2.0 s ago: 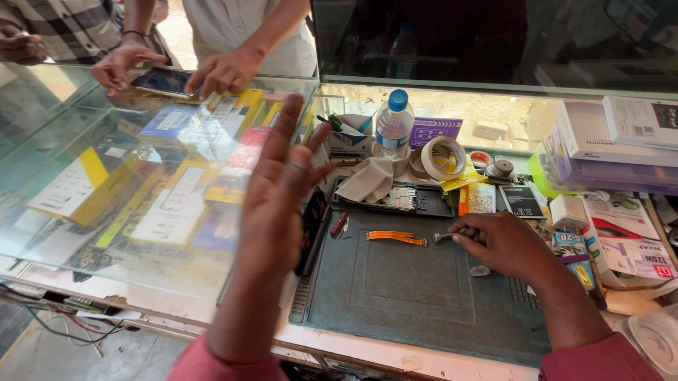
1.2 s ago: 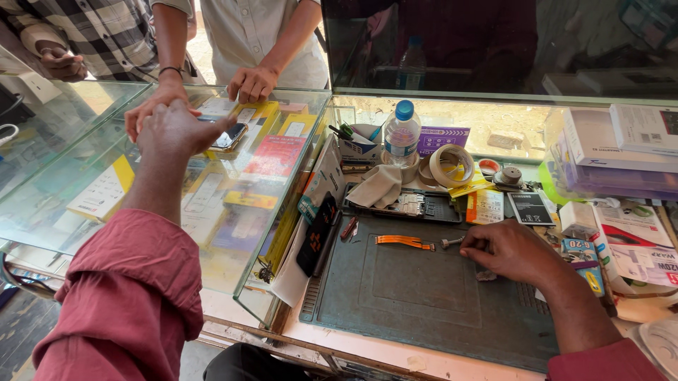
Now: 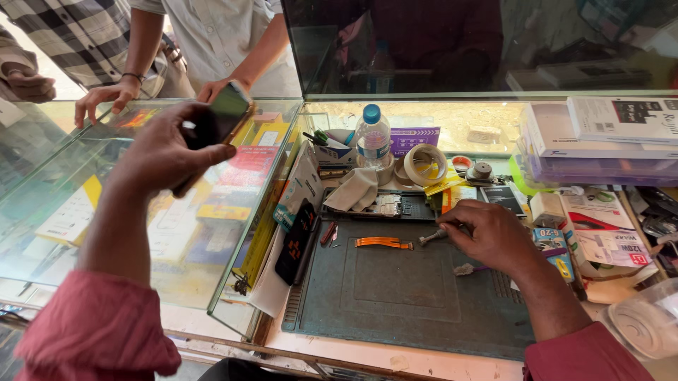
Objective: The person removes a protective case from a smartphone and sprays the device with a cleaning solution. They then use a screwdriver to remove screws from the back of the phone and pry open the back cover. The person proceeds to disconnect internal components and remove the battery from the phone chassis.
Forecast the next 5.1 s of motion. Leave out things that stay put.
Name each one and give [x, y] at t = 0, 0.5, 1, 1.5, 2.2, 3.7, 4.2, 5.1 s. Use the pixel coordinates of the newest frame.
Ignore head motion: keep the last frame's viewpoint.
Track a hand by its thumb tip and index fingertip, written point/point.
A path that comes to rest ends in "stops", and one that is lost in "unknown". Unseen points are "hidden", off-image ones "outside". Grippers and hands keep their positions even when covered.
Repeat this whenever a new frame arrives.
silver iridescent smartphone: [215, 127] [427, 222] [433, 212] [421, 221] [425, 206] [427, 214] [424, 256] [385, 207]
clear yellowed phone case: [218, 131] [430, 228] [436, 215] [423, 226] [427, 208] [429, 215] [424, 255] [422, 235]
left hand: [228, 154]/[211, 123] [443, 248]/[419, 202] [433, 240]/[414, 185] [420, 198]/[417, 206] [434, 223]/[408, 184] [436, 248]/[415, 188] [423, 288]/[434, 215] [392, 199]/[393, 173]
right hand: [442, 229]/[442, 223] [500, 199]/[464, 222] [466, 218]/[451, 223] [460, 208]/[449, 223] [462, 210]/[449, 202] [461, 220]/[441, 213] [458, 242]/[441, 234] [465, 209]/[453, 205]

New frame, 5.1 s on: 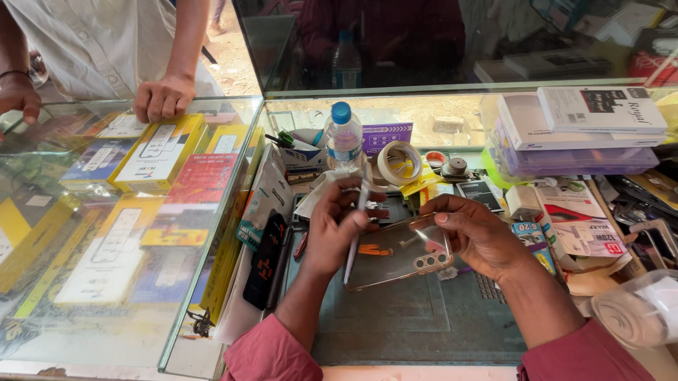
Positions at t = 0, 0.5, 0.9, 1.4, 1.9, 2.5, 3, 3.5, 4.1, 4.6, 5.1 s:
silver iridescent smartphone: [358, 224] [326, 213] [332, 214] [335, 216] [370, 231] [392, 230] [392, 236] [390, 236] [380, 223] [388, 230] [388, 230]
clear yellowed phone case: [400, 253] [398, 268] [388, 291] [380, 304] stops
left hand: [366, 216]/[363, 183] [293, 186]/[336, 173] [297, 186]/[349, 177] [294, 188]/[354, 178] [363, 199]/[372, 197] [402, 236]/[384, 192] [404, 242]/[386, 197] [405, 243]/[388, 199] [391, 225]/[379, 190] [400, 238]/[381, 192] [405, 242]/[380, 191]
right hand: [442, 217]/[428, 212] [431, 231]/[420, 231] [417, 256]/[417, 259] [413, 278]/[411, 275] [402, 255]/[396, 240] [401, 251]/[395, 220] [403, 260]/[396, 224] [404, 266]/[393, 223] [397, 267]/[387, 218] [400, 272]/[388, 223] [399, 274]/[384, 222]

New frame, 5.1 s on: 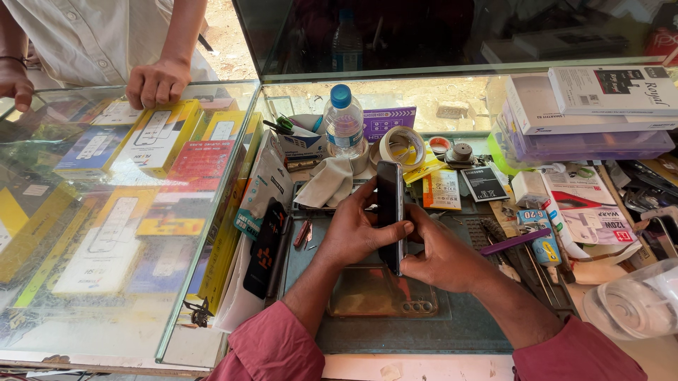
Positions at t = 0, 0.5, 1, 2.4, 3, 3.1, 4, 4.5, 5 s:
silver iridescent smartphone: [391, 217] [377, 206] [389, 213] [393, 223] [383, 210] [392, 210] [383, 201] stops
left hand: [408, 229]/[383, 178] [389, 209]/[379, 170] [394, 220]/[387, 172] [399, 230]/[393, 183] [387, 203]/[382, 178] [391, 205]/[378, 175] [383, 194]/[365, 170] [380, 195]/[373, 176] [380, 192]/[369, 172]
right hand: [401, 262]/[386, 209] [403, 243]/[386, 211] [397, 236]/[390, 195] [400, 252]/[394, 203] [391, 276]/[392, 214] [384, 280]/[387, 224] [388, 271]/[392, 226] [387, 272]/[388, 227] [385, 276]/[388, 222]

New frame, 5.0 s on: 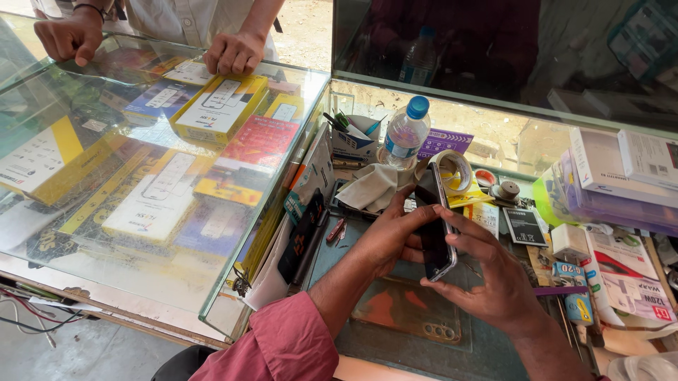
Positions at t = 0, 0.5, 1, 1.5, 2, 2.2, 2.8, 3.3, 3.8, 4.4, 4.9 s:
silver iridescent smartphone: [435, 221] [443, 217] [443, 216] [444, 217] [443, 218] [444, 218] [471, 253] [473, 239] [421, 241] [377, 222] [404, 268]
clear yellowed phone case: [409, 310] [409, 310] [409, 310] [409, 310] [409, 310] [409, 310] [409, 310] [409, 310] [409, 310] [445, 274] [449, 117]
left hand: [434, 208]/[417, 187] [444, 228]/[422, 182] [443, 225]/[425, 182] [440, 221]/[431, 180] [443, 222]/[426, 184] [445, 222]/[426, 182] [460, 252]/[466, 214] [472, 272]/[488, 200] [401, 192]/[437, 184] [325, 163]/[393, 165] [413, 202]/[454, 243]
right hand: [423, 291]/[448, 238] [432, 284]/[461, 235] [431, 288]/[456, 239] [431, 286]/[455, 239] [428, 290]/[449, 242] [428, 293]/[452, 240] [442, 282]/[497, 227] [450, 278]/[478, 222] [461, 243]/[464, 228] [469, 261]/[471, 256] [494, 157]/[502, 153]

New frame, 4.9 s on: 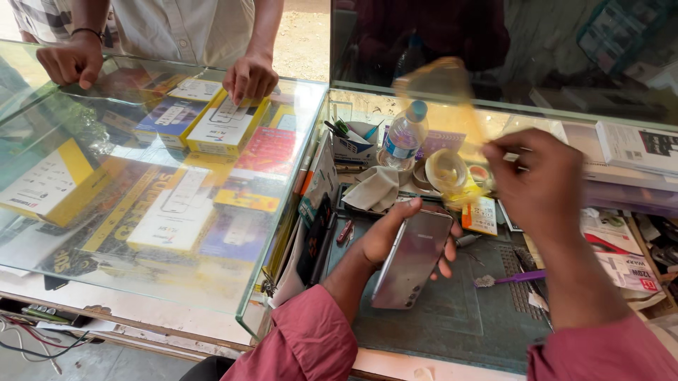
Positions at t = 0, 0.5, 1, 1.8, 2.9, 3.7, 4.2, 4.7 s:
silver iridescent smartphone: [412, 259] [404, 239] [409, 245] [434, 248] [436, 255] [425, 240] [423, 249] [419, 263]
clear yellowed phone case: [445, 116] [283, 160] [256, 136] hidden hidden hidden hidden hidden
left hand: [416, 198]/[457, 233] [378, 175]/[425, 201] [402, 183]/[436, 203] [428, 223]/[454, 215] [444, 232]/[460, 222] [409, 185]/[446, 198] [413, 185]/[451, 208] [424, 194]/[442, 225]
right hand: [488, 150]/[495, 147] [325, 148]/[328, 149] [517, 274]/[518, 264] [441, 241]/[453, 226] [454, 242]/[454, 237] [563, 338]/[571, 328] [580, 344]/[585, 338] [591, 348]/[599, 343]

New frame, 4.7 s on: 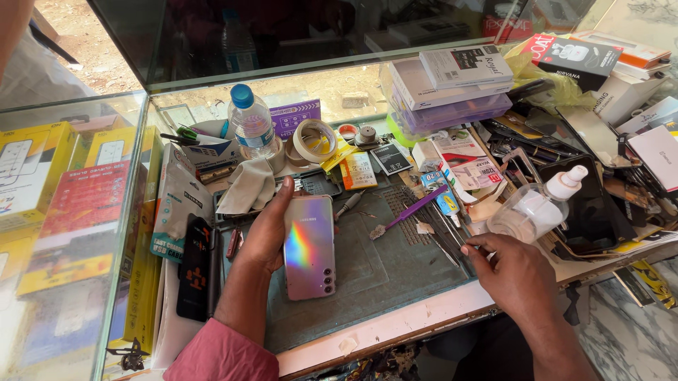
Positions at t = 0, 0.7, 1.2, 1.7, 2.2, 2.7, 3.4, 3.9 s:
silver iridescent smartphone: [309, 247] [315, 254] [332, 247] [326, 258] [320, 264] [322, 265] [324, 265] [324, 259]
clear spray bottle with white nozzle: [533, 210] [522, 211] [486, 248] [449, 278] [409, 276] [405, 276] [407, 274] [535, 213]
left hand: [286, 179]/[318, 200] [337, 240]/[319, 199] [364, 261]/[314, 188] [356, 251]/[337, 206] [350, 250]/[347, 212] [350, 253]/[345, 212] [351, 255]/[346, 213] [354, 256]/[328, 198]
right hand: [466, 250]/[470, 242] [497, 200]/[587, 156] [490, 246]/[568, 168] [433, 265]/[444, 180] [368, 277]/[363, 202] [367, 274]/[363, 203] [369, 269]/[369, 198] [511, 194]/[576, 147]

